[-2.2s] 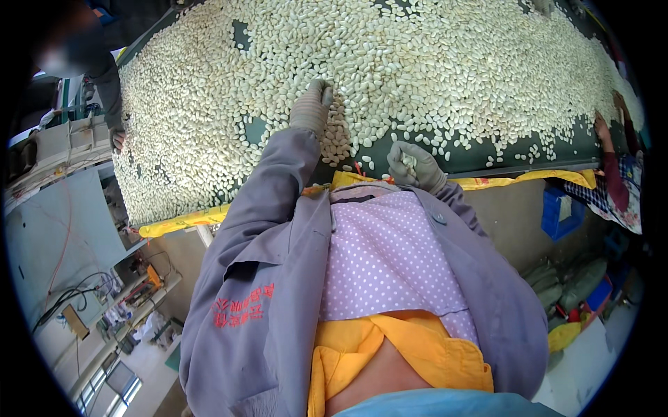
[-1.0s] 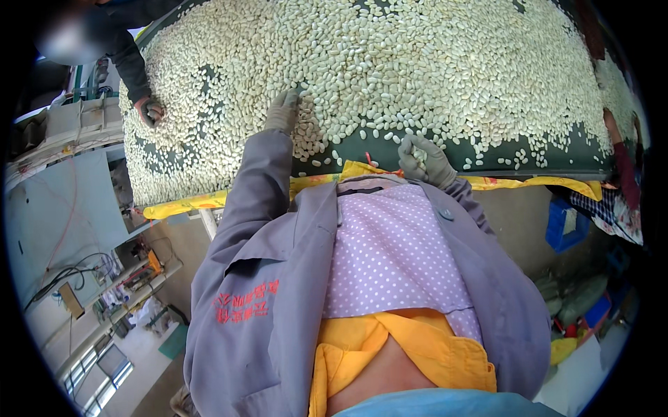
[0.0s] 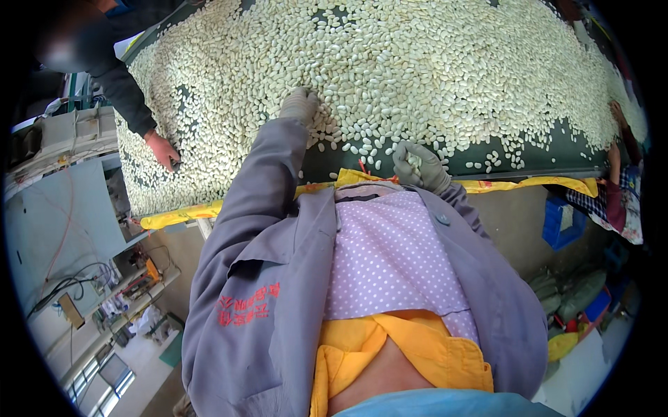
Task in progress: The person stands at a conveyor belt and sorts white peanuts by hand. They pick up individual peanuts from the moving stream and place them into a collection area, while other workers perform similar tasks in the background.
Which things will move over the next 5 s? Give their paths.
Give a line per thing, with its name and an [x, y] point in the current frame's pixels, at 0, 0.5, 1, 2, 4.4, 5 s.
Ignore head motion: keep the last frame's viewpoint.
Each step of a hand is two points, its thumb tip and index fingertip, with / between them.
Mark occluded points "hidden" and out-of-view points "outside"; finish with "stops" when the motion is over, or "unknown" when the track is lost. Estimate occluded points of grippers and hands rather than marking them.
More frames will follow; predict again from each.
handful of white peanuts: [414, 162] [432, 159] [448, 157] hidden hidden hidden
left hand: [315, 93]/[312, 97] [302, 47]/[309, 48] [345, 102]/[351, 91] [340, 139]/[350, 138] [418, 142]/[430, 155] [438, 143]/[448, 156]
right hand: [411, 143]/[404, 158] [428, 141]/[422, 155] [445, 140]/[439, 155] [472, 44]/[482, 34] [458, 100]/[452, 96] [525, 65]/[524, 59]

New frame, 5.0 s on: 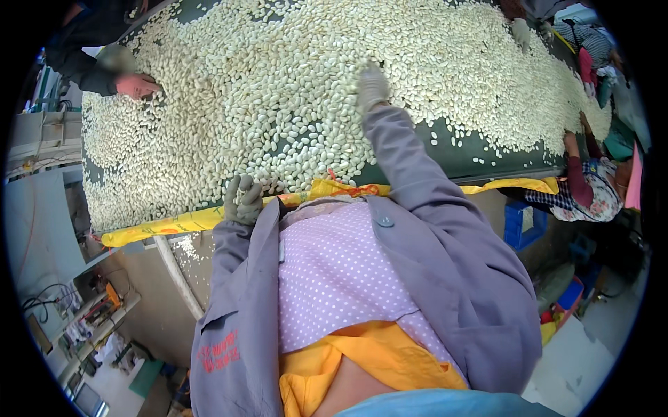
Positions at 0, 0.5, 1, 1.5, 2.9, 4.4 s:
left hand: [236, 176]/[241, 188] [250, 174]/[255, 187] [270, 168]/[276, 180] [288, 167]/[295, 178] [333, 160]/[344, 172] [389, 155]/[398, 169]
right hand: [375, 69]/[374, 62] [370, 122]/[358, 119] [421, 52]/[419, 47] [331, 112]/[330, 105] [413, 109]/[401, 100] [404, 72]/[399, 71]

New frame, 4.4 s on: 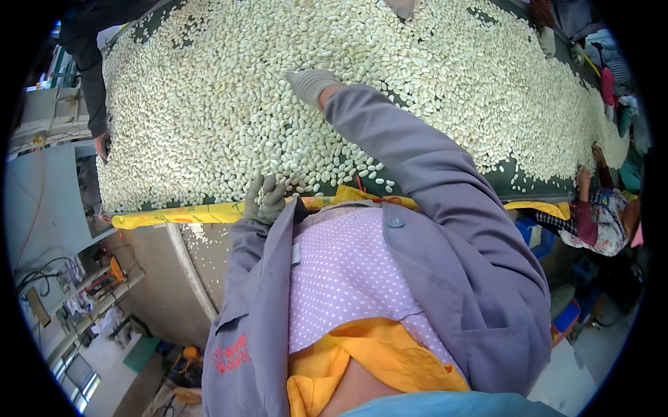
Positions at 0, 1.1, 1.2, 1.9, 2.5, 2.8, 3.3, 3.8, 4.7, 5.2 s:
small handful of white peanuts: hidden [301, 194] [302, 195] [329, 192] [353, 191] [365, 191] [383, 189] [398, 189] [431, 188] [443, 190]
left hand: [259, 176]/[263, 191] [298, 171]/[305, 186] [299, 172]/[306, 187] [326, 172]/[333, 188] [352, 167]/[357, 185] [363, 168]/[369, 185] [380, 167]/[388, 184] [395, 168]/[403, 184] [429, 166]/[435, 182] [441, 170]/[444, 186]
right hand: [299, 80]/[301, 79] [379, 75]/[380, 74] [376, 80]/[375, 77] [453, 54]/[446, 52] [410, 122]/[408, 115] [410, 122]/[410, 122] [426, 80]/[421, 84] [418, 50]/[412, 47] [483, 85]/[483, 89] [444, 86]/[439, 92]

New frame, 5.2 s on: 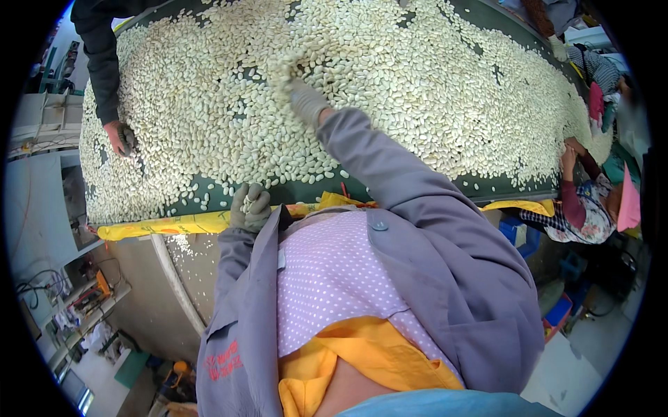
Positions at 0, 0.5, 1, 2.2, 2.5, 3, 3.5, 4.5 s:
handful of white peanuts: hidden hidden hidden hidden hidden hidden [489, 137] [484, 156]
small handful of white peanuts: [246, 204] [265, 200] [286, 198] [331, 201] [341, 196] [355, 197] [376, 196] [407, 194]
left hand: [245, 183]/[248, 200] [264, 178]/[268, 194] [284, 178]/[291, 192] [329, 178]/[339, 192] [341, 174]/[347, 190] [353, 175]/[360, 192] [373, 175]/[381, 188] [403, 173]/[414, 187]
right hand: [291, 89]/[294, 96] [394, 81]/[389, 80] [333, 79]/[335, 74] [354, 124]/[357, 127] [376, 130]/[366, 126] [370, 100]/[362, 97] [492, 122]/[484, 115] [479, 142]/[476, 149]

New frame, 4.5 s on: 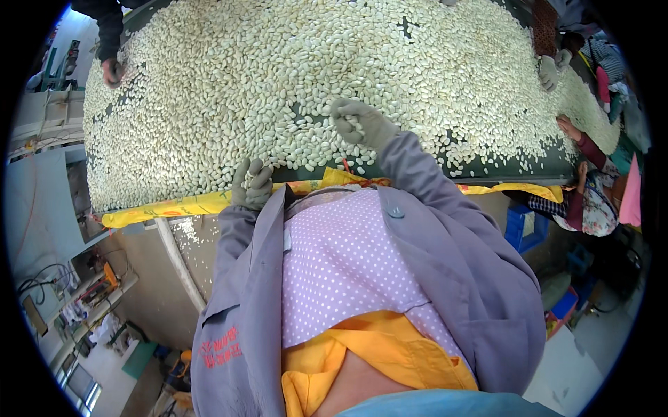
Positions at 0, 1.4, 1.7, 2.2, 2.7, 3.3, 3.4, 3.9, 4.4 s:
handful of white peanuts: [354, 123] [390, 76] hidden hidden hidden hidden hidden hidden [464, 117]
small handful of white peanuts: [247, 180] [297, 176] [309, 175] [327, 174] [346, 171] [368, 170] [371, 170] [392, 168] [405, 169]
left hand: [245, 159]/[251, 173] [295, 153]/[302, 165] [306, 152]/[313, 167] [322, 152]/[333, 164] [342, 149]/[350, 163] [363, 148]/[373, 162] [366, 147]/[376, 161] [387, 145]/[398, 159] [400, 148]/[410, 161]
right hand: [342, 107]/[339, 116] [382, 54]/[376, 62] [384, 50]/[385, 50] [436, 79]/[425, 75] [396, 112]/[386, 114] [449, 108]/[444, 109] [466, 97]/[461, 98] [420, 121]/[417, 116] [459, 102]/[452, 108]

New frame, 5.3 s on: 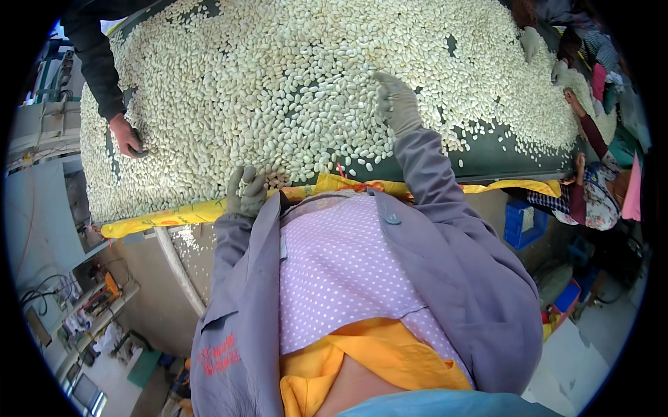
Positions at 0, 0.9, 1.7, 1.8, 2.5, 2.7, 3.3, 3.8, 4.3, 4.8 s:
handful of white peanuts: hidden hidden hidden hidden hidden [434, 110] hidden hidden [445, 99] hidden
small handful of white peanuts: [242, 189] [274, 181] [302, 179] [306, 179] [330, 174] [338, 175] [363, 174] [384, 171] [397, 169] [416, 166]
left hand: [238, 167]/[244, 181] [270, 161]/[277, 176] [299, 155]/[308, 170] [303, 155]/[312, 170] [323, 154]/[334, 169] [332, 152]/[342, 167] [358, 152]/[368, 166] [377, 149]/[390, 162] [391, 148]/[402, 162] [410, 145]/[422, 159]
right hand: [384, 78]/[373, 79] [353, 50]/[350, 52] [364, 147]/[357, 137] [366, 145]/[362, 139] [396, 77]/[388, 71] [427, 89]/[416, 93] [436, 100]/[430, 101] [414, 75]/[408, 72] [439, 87]/[435, 92] [505, 61]/[500, 61]

